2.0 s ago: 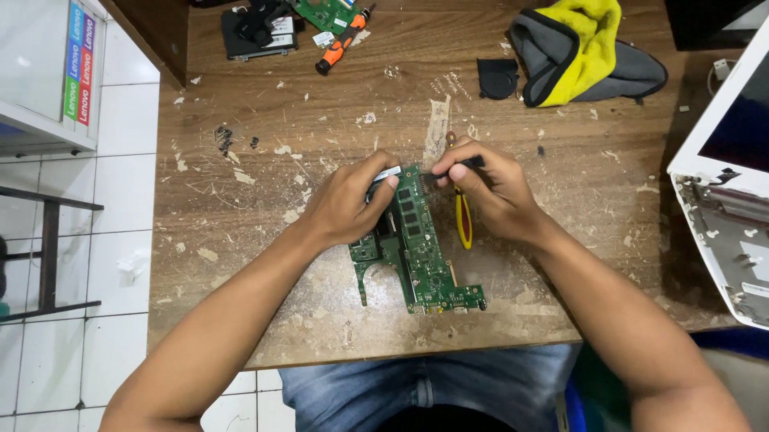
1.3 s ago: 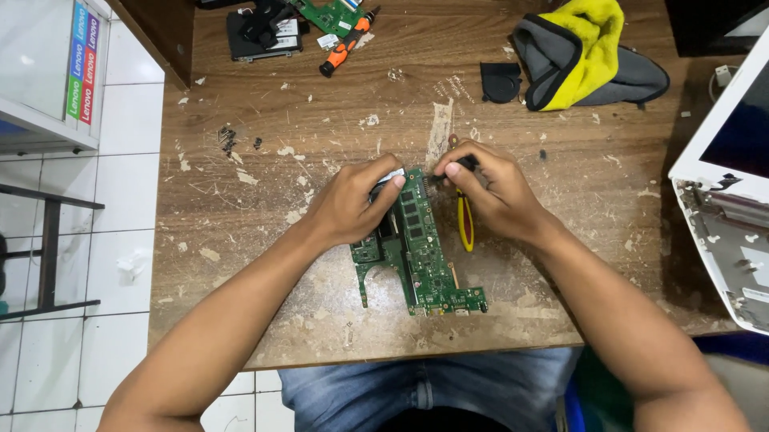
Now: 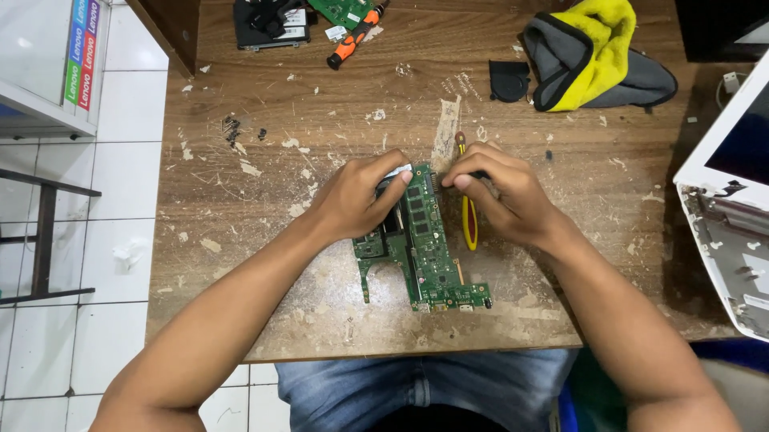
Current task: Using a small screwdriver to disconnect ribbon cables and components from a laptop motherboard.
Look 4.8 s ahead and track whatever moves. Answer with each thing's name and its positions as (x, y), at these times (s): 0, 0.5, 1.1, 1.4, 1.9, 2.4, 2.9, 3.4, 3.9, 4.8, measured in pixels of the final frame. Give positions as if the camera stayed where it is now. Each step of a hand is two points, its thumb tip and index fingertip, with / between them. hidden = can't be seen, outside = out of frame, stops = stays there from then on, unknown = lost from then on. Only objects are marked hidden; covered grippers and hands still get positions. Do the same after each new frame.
green laptop motherboard: (415, 244) (415, 243) (415, 242) (414, 244) (416, 243) (418, 239) (419, 227) stops
small black hand tool: (471, 178) (466, 171) (474, 164) (473, 161) (465, 164) (470, 161) (458, 184) hidden hidden hidden
left hand: (404, 180)/(411, 182) (404, 179)/(410, 181) (406, 179)/(411, 182) (406, 179)/(412, 181) (405, 180)/(411, 182) (405, 177)/(409, 179) (398, 169)/(402, 168) stops
right hand: (456, 177)/(441, 184) (455, 168)/(440, 175) (465, 162)/(447, 169) (464, 159)/(446, 166) (454, 161)/(438, 168) (459, 159)/(446, 164) (442, 181)/(434, 182) (437, 181)/(432, 178) (433, 190)/(426, 194) (424, 196)/(426, 200)

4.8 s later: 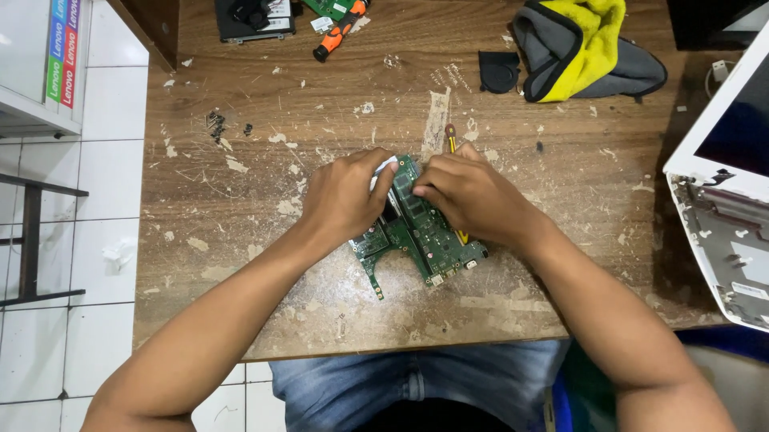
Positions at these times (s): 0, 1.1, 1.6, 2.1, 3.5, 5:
green laptop motherboard: (411, 224) (410, 222) (398, 218) (400, 219) (402, 238) (405, 237)
small black hand tool: hidden hidden (453, 177) (466, 159) hidden hidden
yellow and red utility knife: (457, 192) (457, 192) (465, 185) (475, 177) (459, 158) (459, 158)
left hand: (387, 172)/(394, 168) (385, 171)/(391, 167) (383, 160)/(389, 155) (400, 178)/(395, 148) (390, 184)/(400, 191) (395, 180)/(402, 169)
right hand: (414, 190)/(416, 194) (423, 200)/(426, 207) (430, 182)/(434, 189) (450, 159)/(455, 167) (409, 206)/(420, 212) (410, 194)/(419, 199)

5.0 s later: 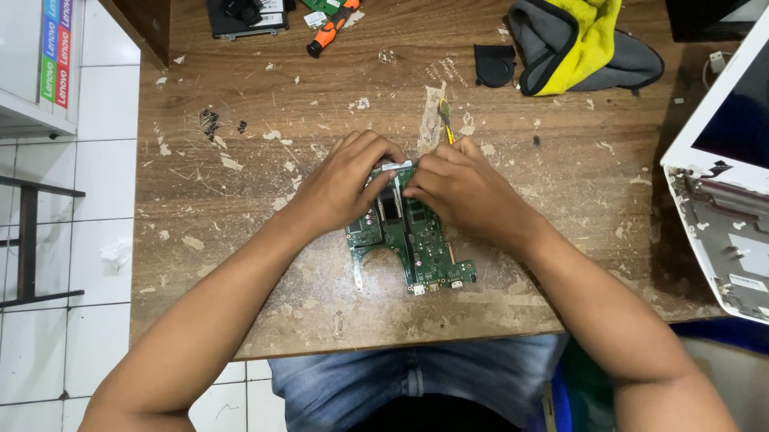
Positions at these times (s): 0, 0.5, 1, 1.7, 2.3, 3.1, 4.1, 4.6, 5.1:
green laptop motherboard: (401, 233) (402, 232) (400, 232) (403, 220) (405, 214) stops
right hand: (406, 190)/(415, 195) (404, 190)/(410, 192) (404, 201)/(409, 204) (414, 182)/(420, 190) (416, 186)/(421, 191) (415, 181)/(419, 185) (416, 179)/(411, 173) (420, 183)/(413, 175) (418, 194)/(410, 186)

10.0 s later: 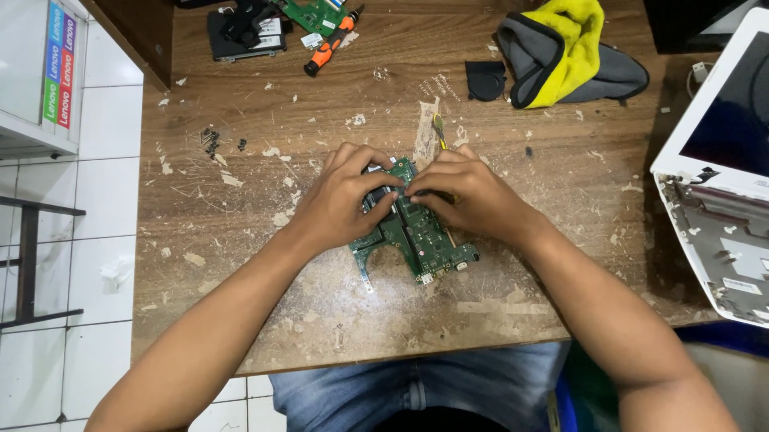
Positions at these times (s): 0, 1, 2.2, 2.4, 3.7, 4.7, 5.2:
green laptop motherboard: (404, 226) (404, 226) (411, 247) stops
left hand: (392, 199)/(397, 190) (375, 177)/(375, 171) (394, 191)/(393, 186) (395, 191)/(396, 183) (393, 189)/(402, 183) stops

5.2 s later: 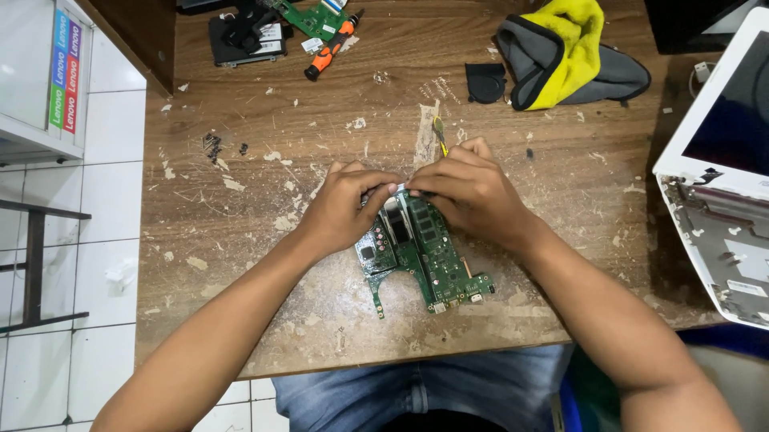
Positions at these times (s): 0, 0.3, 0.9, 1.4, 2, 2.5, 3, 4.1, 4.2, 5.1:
green laptop motherboard: (415, 251) (416, 249) (418, 248) (419, 247) (421, 246) (424, 242) (426, 241) stops
left hand: (393, 188)/(405, 183) (392, 187)/(404, 181) (392, 188)/(405, 181) (391, 187)/(404, 181) (392, 187)/(404, 181) (391, 188)/(403, 181) (392, 188)/(403, 179) (392, 189)/(404, 180) (393, 188)/(404, 179) (401, 204)/(405, 176)
right hand: (417, 194)/(409, 193) (415, 196)/(409, 194) (415, 194)/(408, 191) (415, 196)/(406, 194) (419, 191)/(411, 187) (417, 195)/(407, 192) (418, 191)/(409, 189) (414, 195)/(408, 194) (419, 186)/(413, 185) (425, 183)/(421, 179)

